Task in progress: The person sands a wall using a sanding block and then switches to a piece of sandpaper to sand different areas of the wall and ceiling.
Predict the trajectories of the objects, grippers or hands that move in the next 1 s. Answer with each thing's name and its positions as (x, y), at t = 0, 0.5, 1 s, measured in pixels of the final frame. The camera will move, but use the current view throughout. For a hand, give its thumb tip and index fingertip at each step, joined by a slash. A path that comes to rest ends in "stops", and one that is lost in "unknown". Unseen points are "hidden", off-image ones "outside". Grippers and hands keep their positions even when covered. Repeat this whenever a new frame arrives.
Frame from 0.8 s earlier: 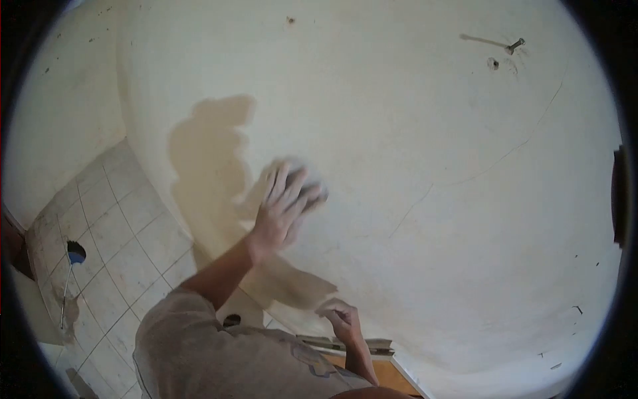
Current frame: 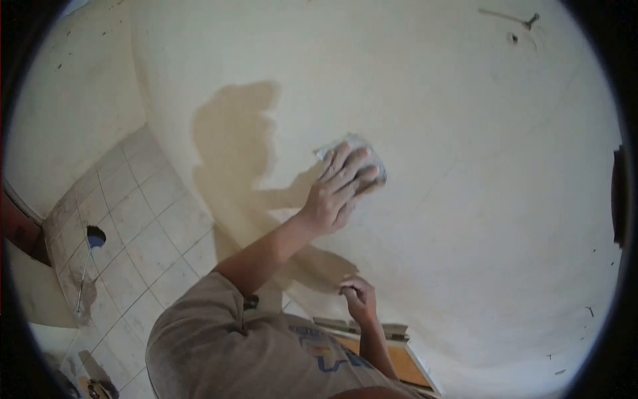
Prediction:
grey sanding block: (354, 163) (338, 147) (286, 168)
small folded piece of sandpaper: (349, 283) (351, 306) (376, 318)
left hand: (356, 198)/(370, 174) (343, 182)/(358, 160) (281, 177)/(281, 157)
right hand: (344, 287)/(339, 287) (346, 309)/(341, 308) (369, 322)/(362, 320)

